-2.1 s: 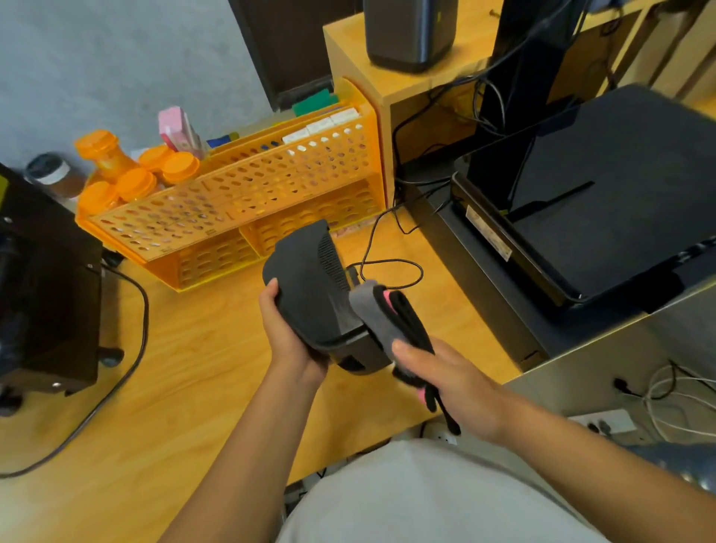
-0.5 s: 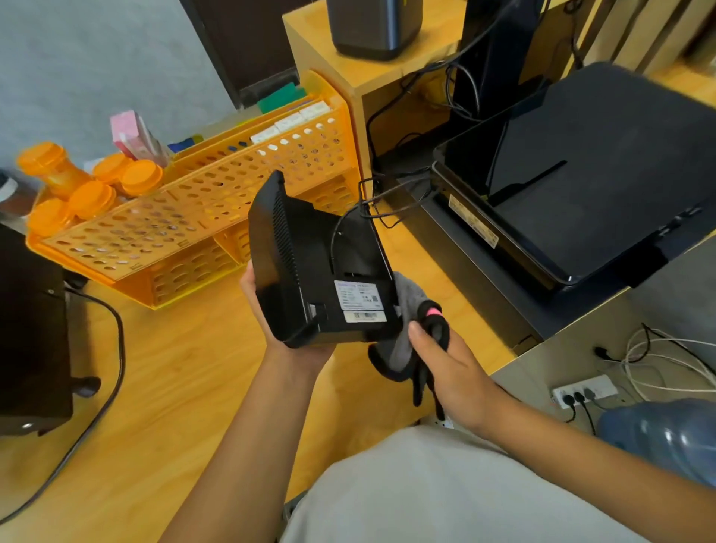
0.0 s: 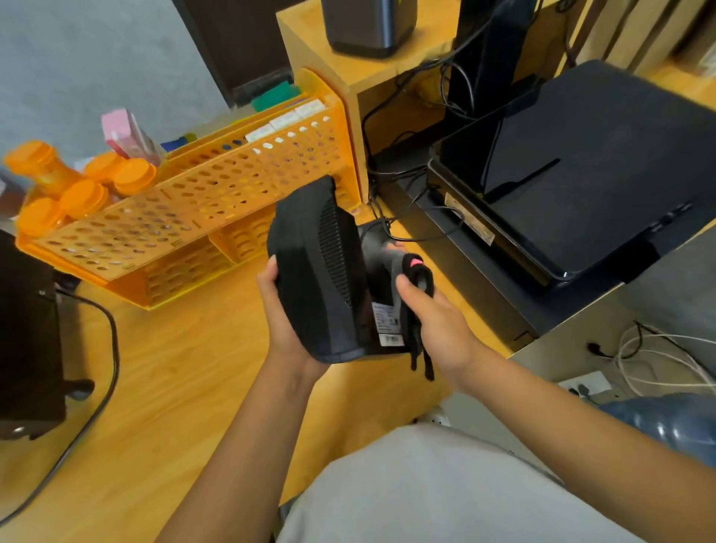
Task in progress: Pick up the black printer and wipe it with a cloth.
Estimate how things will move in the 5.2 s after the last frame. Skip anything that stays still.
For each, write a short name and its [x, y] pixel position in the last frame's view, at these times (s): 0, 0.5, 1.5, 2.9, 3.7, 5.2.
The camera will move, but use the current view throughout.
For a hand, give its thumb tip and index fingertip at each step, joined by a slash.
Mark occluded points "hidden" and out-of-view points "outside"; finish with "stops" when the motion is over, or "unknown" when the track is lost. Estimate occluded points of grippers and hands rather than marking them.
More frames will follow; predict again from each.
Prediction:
black receipt printer: hidden [321, 281] [335, 240] [406, 300] [381, 317] [332, 286]
gray and pink cloth: [407, 297] [405, 292] [399, 334] [405, 224] [450, 285] [426, 253]
right hand: [391, 280]/[375, 263] [394, 271]/[375, 271] [434, 285]/[399, 281] [385, 225]/[359, 201] [407, 237]/[395, 259] [388, 268]/[363, 199]

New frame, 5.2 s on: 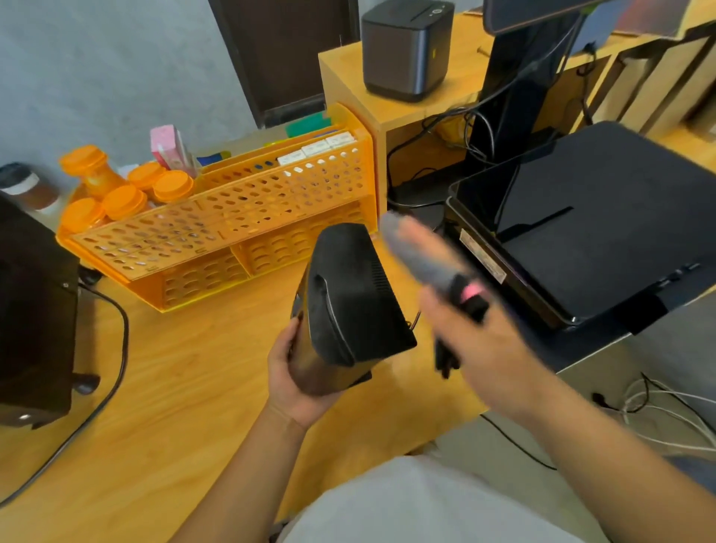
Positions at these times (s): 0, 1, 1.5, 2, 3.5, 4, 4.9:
black receipt printer: [347, 308] [337, 354] [344, 349] [351, 345] [330, 343] [325, 330] [343, 287]
gray and pink cloth: [445, 286] [350, 308] [341, 308] [365, 247] [362, 311] [365, 354] [400, 386]
left hand: [305, 320]/[339, 308] [317, 351]/[355, 342] unknown
right hand: [408, 297]/[391, 231] [339, 348]/[310, 306] [327, 352]/[302, 297] [352, 251]/[343, 248] [355, 337]/[340, 315] [364, 377]/[349, 362] [363, 333]/[363, 330]

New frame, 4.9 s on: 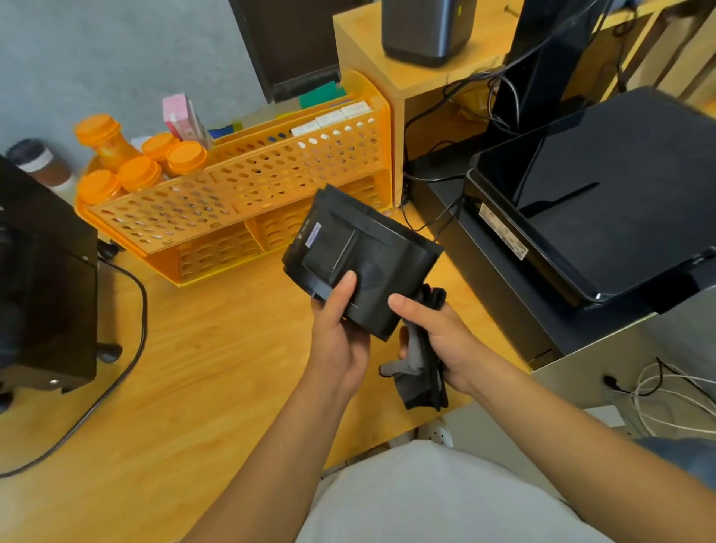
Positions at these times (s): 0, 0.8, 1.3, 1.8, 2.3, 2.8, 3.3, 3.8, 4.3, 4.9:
black receipt printer: [360, 260] [367, 270] [377, 279] [424, 317] [433, 357] [428, 348] [416, 329] [422, 319] [425, 313] [428, 312]
gray and pink cloth: [418, 358] [472, 310] [466, 294] [480, 384] [511, 389] [503, 362] [491, 336] [488, 333] [490, 331] [439, 296]
thin black printer cable: [442, 227] [442, 227] [442, 227] [442, 227] [442, 227] [397, 248] [388, 245] [394, 232] stops
left hand: [357, 278]/[351, 266] [282, 235]/[323, 256] [329, 272]/[344, 271] [392, 349]/[376, 326] [417, 271]/[425, 273] [397, 249]/[411, 247] [392, 253]/[400, 241] [405, 322]/[372, 293] [404, 314]/[373, 285] [439, 294]/[426, 270]
right hand: [381, 306]/[381, 303] [419, 276]/[394, 272] [451, 217]/[443, 242] [443, 319]/[432, 323] [452, 362]/[447, 316] [450, 343]/[441, 328] [434, 316]/[441, 318] [444, 310]/[453, 309] [445, 301]/[450, 295] [431, 255]/[415, 263]

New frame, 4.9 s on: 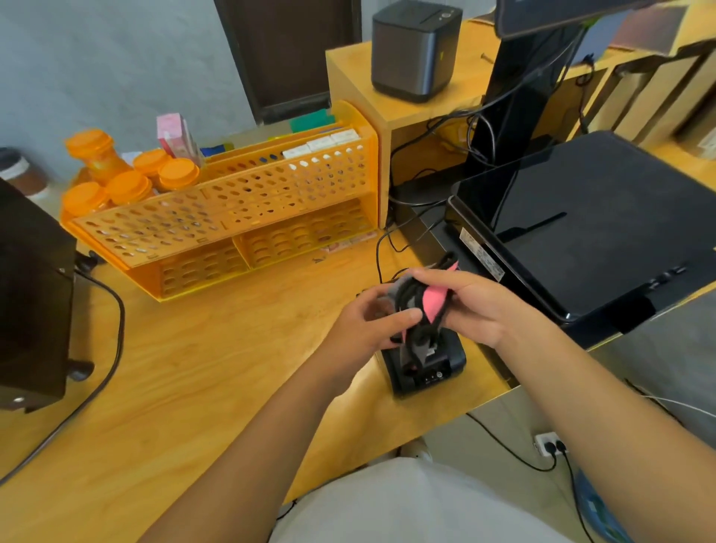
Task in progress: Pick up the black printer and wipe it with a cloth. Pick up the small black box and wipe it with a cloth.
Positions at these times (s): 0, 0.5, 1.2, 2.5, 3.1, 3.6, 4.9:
gray and pink cloth: [422, 313] [411, 303] [447, 246] [485, 222] [344, 309] [286, 348] [278, 360]
small black cube-shaped box: [415, 50] [415, 50] [415, 50] [382, 127] [267, 398] [244, 415] [231, 422]
left hand: [422, 311]/[410, 288] [390, 257]/[402, 253] [396, 175]/[365, 149] [383, 180]/[315, 109] [318, 426]/[262, 358] [298, 440]/[237, 353] [300, 435]/[258, 368]
right hand: [414, 274]/[400, 281] [439, 263]/[395, 272] [456, 224]/[439, 218] [504, 203]/[484, 201] [340, 295]/[339, 286] [292, 356]/[271, 351] [247, 323]/[276, 343]

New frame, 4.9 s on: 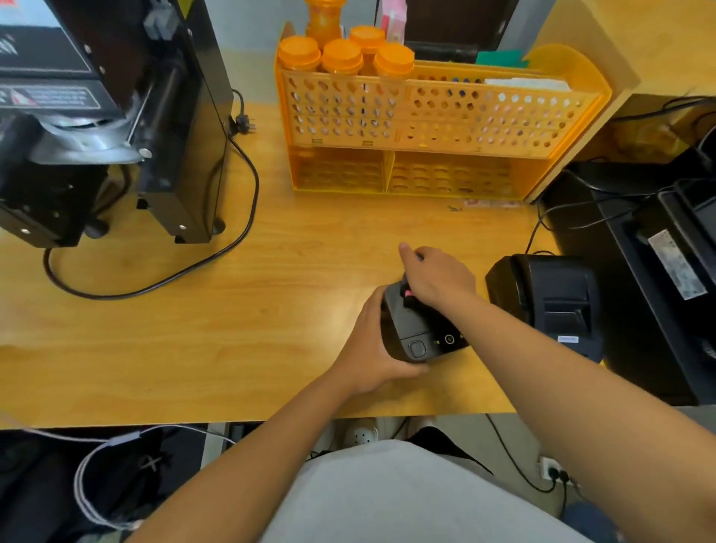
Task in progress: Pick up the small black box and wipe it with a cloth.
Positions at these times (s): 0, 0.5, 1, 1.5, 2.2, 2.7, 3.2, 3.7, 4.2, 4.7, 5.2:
gray and pink cloth: [414, 289] [463, 360] [462, 299] [471, 318] [451, 311] [459, 360] [532, 315] [573, 263] [547, 340] [590, 334] [697, 341]
small black cube-shaped box: [421, 325] [422, 318] [416, 321] [417, 316] [425, 323] [437, 316] [491, 308] [552, 312] [522, 315] [526, 325] [660, 342]
left hand: [431, 365]/[405, 288] [431, 367]/[405, 287] [433, 365]/[407, 282] [430, 361]/[397, 287] [430, 366]/[403, 284] [448, 354]/[417, 280] [488, 329]/[455, 261] [525, 323]/[516, 274] [460, 284]/[467, 292] [516, 315]/[474, 309] [598, 333]/[527, 288]
right hand: [404, 241]/[411, 272] [449, 315]/[451, 287] [372, 282]/[396, 244] [384, 367]/[387, 305] [417, 263]/[416, 257] [484, 317]/[468, 299] [540, 253]/[499, 254] [582, 219]/[536, 246] [579, 256]/[518, 272] [629, 286]/[557, 277] [715, 264]/[635, 291]

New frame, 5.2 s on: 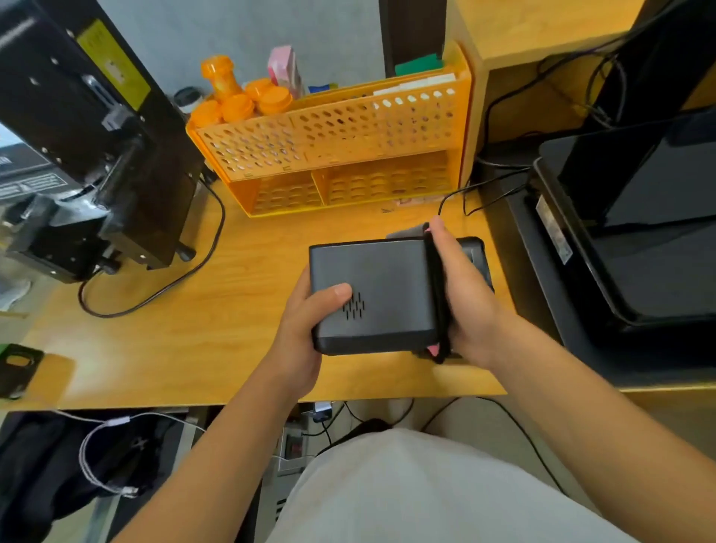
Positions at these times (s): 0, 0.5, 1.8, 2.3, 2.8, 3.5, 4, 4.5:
gray and pink cloth: [436, 293] [400, 300] [407, 321] [455, 314] [473, 303] [444, 316] [461, 289] [456, 304]
small black cube-shaped box: [373, 294] [357, 283] [354, 302] [395, 298] [403, 302] [392, 286] [396, 295] [395, 262]
left hand: [346, 295]/[347, 267] [347, 275]/[351, 265] [377, 297]/[320, 234] [394, 297]/[343, 210] [408, 285]/[383, 214] [421, 287]/[367, 203] [388, 292]/[377, 233] [406, 278]/[345, 222]
right hand: [429, 219]/[375, 254] [418, 232]/[364, 263] [442, 256]/[386, 267] [469, 246]/[421, 251] [478, 231]/[422, 246] [458, 247]/[411, 259] [470, 227]/[411, 239] [493, 248]/[418, 253]

